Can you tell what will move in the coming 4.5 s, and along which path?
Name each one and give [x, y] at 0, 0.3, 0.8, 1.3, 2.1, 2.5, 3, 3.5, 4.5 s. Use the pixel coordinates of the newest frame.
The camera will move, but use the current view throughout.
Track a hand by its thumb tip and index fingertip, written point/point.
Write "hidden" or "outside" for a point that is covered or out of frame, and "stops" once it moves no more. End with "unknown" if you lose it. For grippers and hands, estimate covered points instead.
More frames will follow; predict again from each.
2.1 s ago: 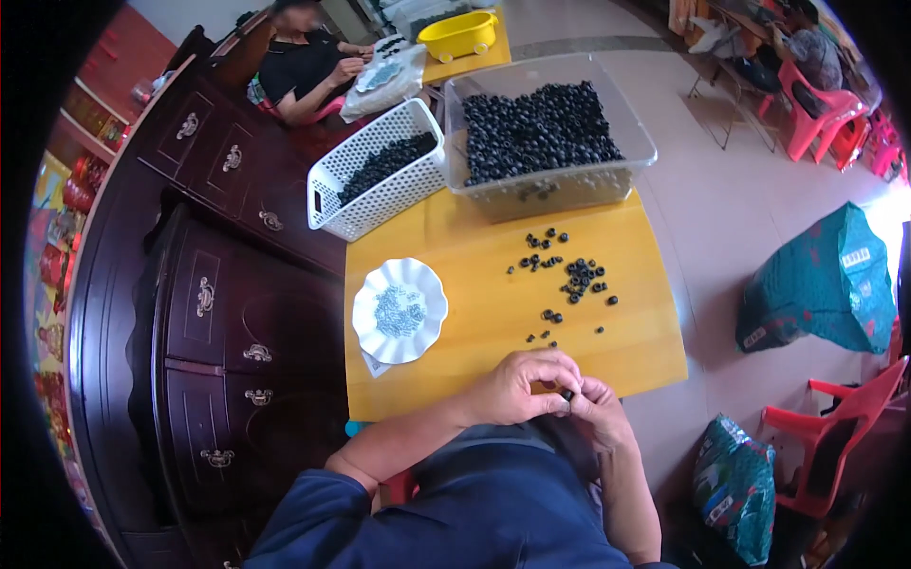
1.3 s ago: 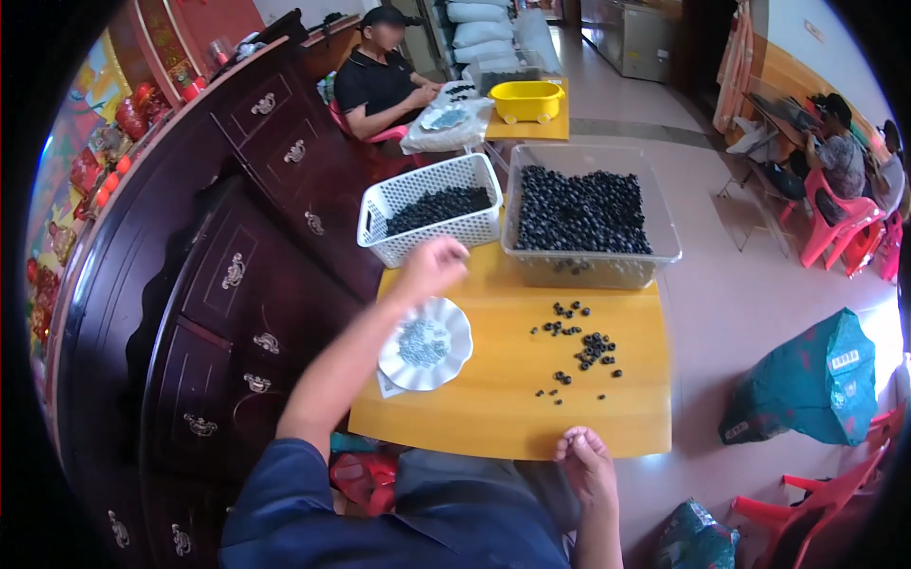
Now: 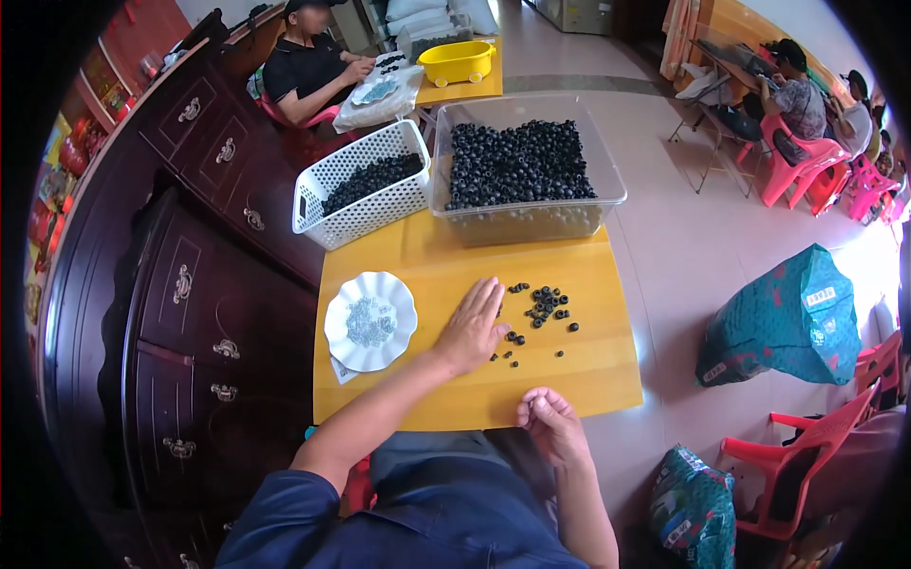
left hand: [507, 329]/[499, 285] [500, 340]/[490, 299] [386, 323]/[387, 296] [388, 343]/[385, 317] [383, 340]/[387, 326] [380, 340]/[387, 326] [369, 331]/[374, 319] [364, 325]/[366, 318] [358, 317]/[360, 312]
right hand: [541, 399]/[528, 399] [539, 399]/[528, 399] [546, 397]/[536, 397] [546, 399]/[536, 399] [488, 359]/[505, 321] [484, 376]/[496, 341] [467, 383]/[478, 356] [464, 384]/[474, 364] [471, 379]/[476, 366]

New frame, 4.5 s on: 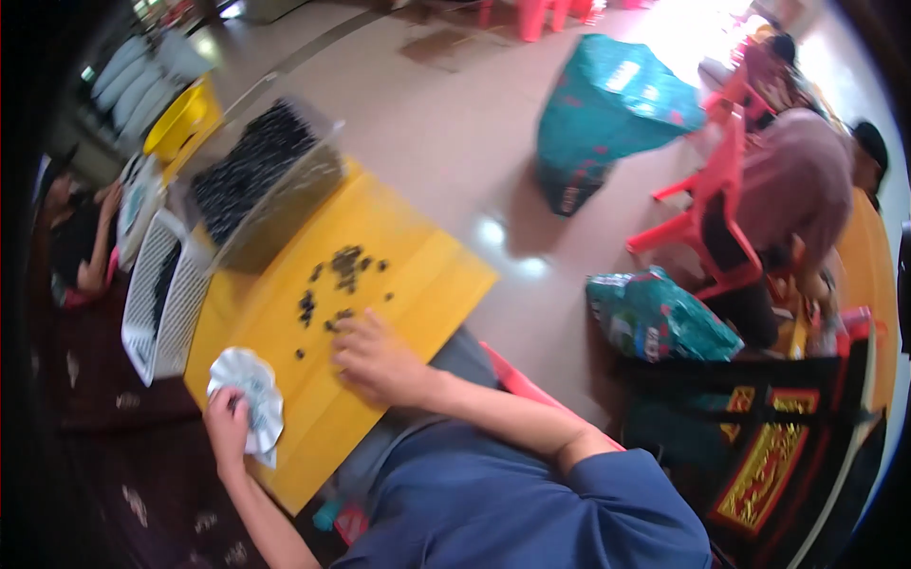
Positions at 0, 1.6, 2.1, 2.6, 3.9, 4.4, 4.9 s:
left hand: [240, 402]/[238, 397] [323, 306]/[327, 298] [330, 305]/[336, 300] [323, 306]/[323, 301] [359, 403]/[353, 399] [358, 402]/[354, 400] [343, 393]/[341, 390]
right hand: [347, 377]/[340, 363] [350, 342]/[349, 331] [355, 346]/[355, 336] [372, 346]/[361, 333] [342, 294]/[331, 285] [329, 297]/[325, 289] [336, 320]/[335, 312]

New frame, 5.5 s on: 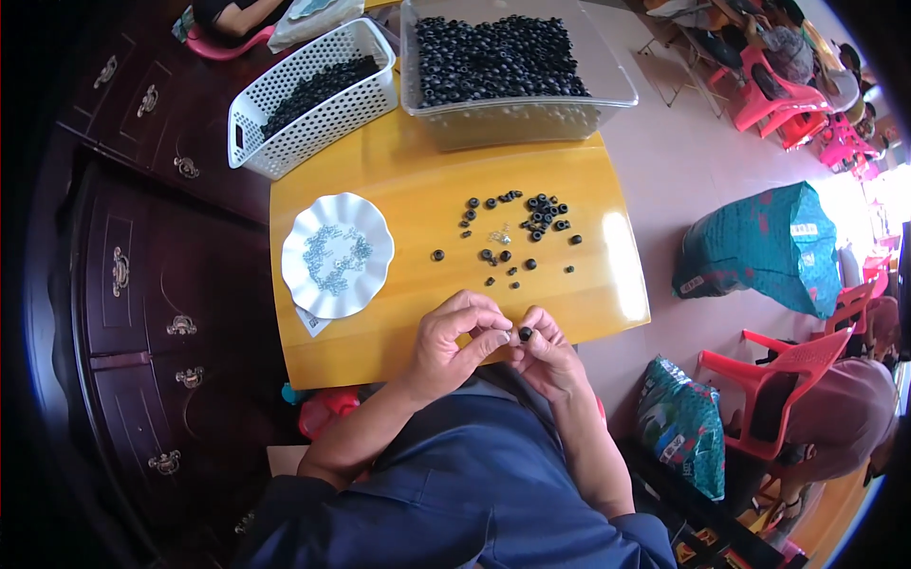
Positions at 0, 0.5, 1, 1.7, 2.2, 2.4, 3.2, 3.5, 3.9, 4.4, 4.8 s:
round black cord lock shell: [525, 333] [523, 341] [520, 350] [551, 314] [552, 312] [552, 311] [549, 317] [549, 318] [544, 320] stops
small black plastic plunger: [490, 282] [490, 282] [490, 282] [512, 295] [528, 305] [532, 310] [546, 318] [542, 319] stops
left hand: [506, 336]/[504, 328] [521, 343]/[523, 334] [520, 359]/[523, 342] [510, 290]/[512, 283] [522, 311]/[532, 302] [530, 314]/[535, 305] [541, 326]/[546, 316] stops
right hand: [537, 337]/[529, 331] [530, 336]/[519, 328] [533, 351]/[523, 344] [565, 317]/[549, 301] [565, 317]/[552, 300] [566, 315]/[551, 298] [558, 318]/[545, 304] [559, 319]/[548, 307] [555, 322]/[543, 311] stops

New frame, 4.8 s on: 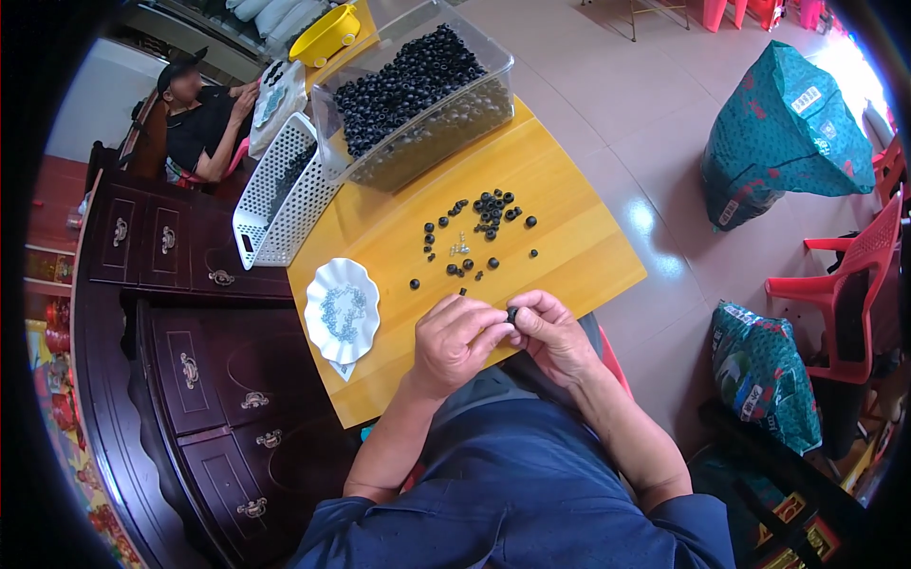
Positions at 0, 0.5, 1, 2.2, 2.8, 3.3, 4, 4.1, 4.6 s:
round black cord lock shell: [512, 313] [510, 315] [503, 336] [509, 334] [503, 345] [500, 340] [431, 287] hidden hidden
right hand: [522, 313]/[516, 303] [519, 316]/[513, 306] [514, 331]/[519, 318] [523, 326]/[524, 324] [514, 342]/[520, 333] [509, 343]/[519, 332] [508, 338]/[509, 333] [510, 333]/[512, 333] [504, 332]/[504, 330]

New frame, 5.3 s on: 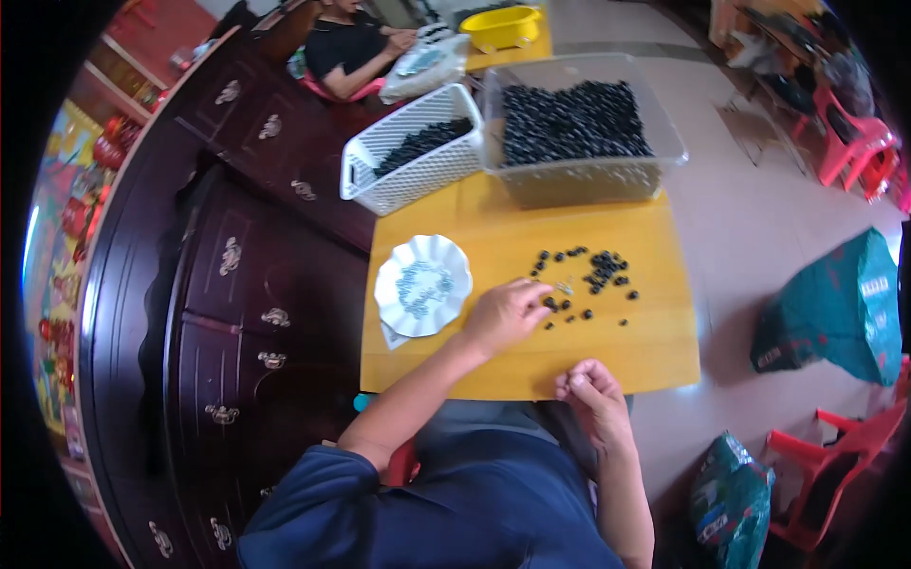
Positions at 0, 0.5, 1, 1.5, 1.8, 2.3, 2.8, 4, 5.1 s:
round black cord lock shell: [549, 302] [548, 327] [583, 369] [584, 366] [583, 365] [585, 365] [591, 359] [582, 368] [581, 365]
tiny metal spring: hidden hidden hidden hidden hidden [557, 326] [564, 349] hidden hidden
left hand: [544, 308]/[547, 290] [544, 335]/[545, 324] [569, 362]/[578, 346] [551, 292]/[553, 281] [544, 288]/[546, 285] [548, 334]/[550, 332] [559, 351]/[561, 344] [569, 365]/[582, 355] [529, 292]/[524, 291]
right hand: [575, 378]/[573, 376] [575, 372]/[571, 371] [592, 368]/[582, 363] [589, 367]/[580, 359] [590, 367]/[581, 358] [590, 369]/[582, 358] [587, 368]/[587, 353] stops

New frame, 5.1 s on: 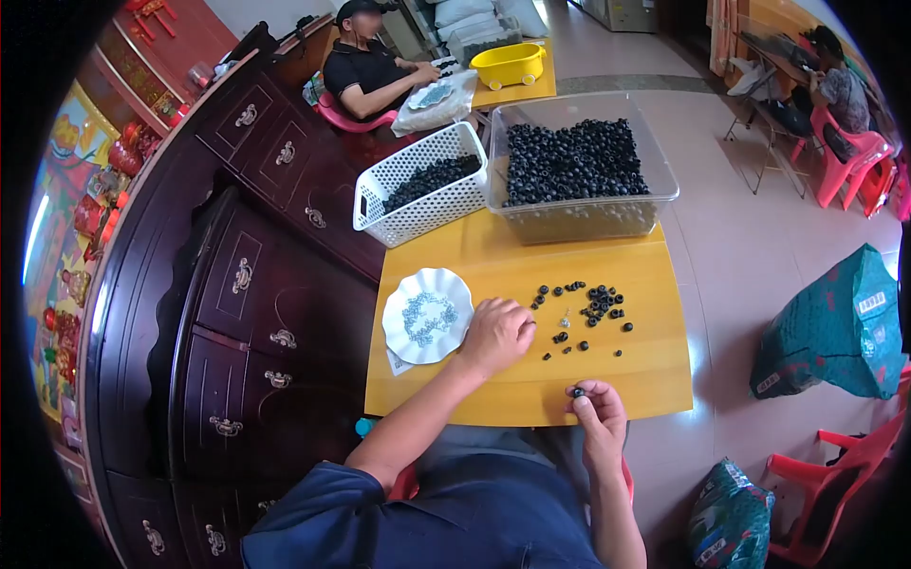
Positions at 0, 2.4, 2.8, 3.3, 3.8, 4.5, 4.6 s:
round black cord lock shell: [578, 393] [574, 395] [574, 395] [567, 403] [563, 409] [567, 410] [580, 435]
left hand: [531, 324]/[526, 323] [563, 400]/[562, 393] [562, 397]/[565, 391] [558, 411]/[567, 393] [560, 419]/[568, 404] [568, 424]/[575, 408] [577, 447]/[587, 431]
right hand: [580, 399]/[581, 386] [582, 399]/[579, 389] [582, 398]/[580, 389] [577, 401]/[577, 392] [572, 408]/[579, 405] [585, 401]/[577, 400] [578, 399]/[564, 403]

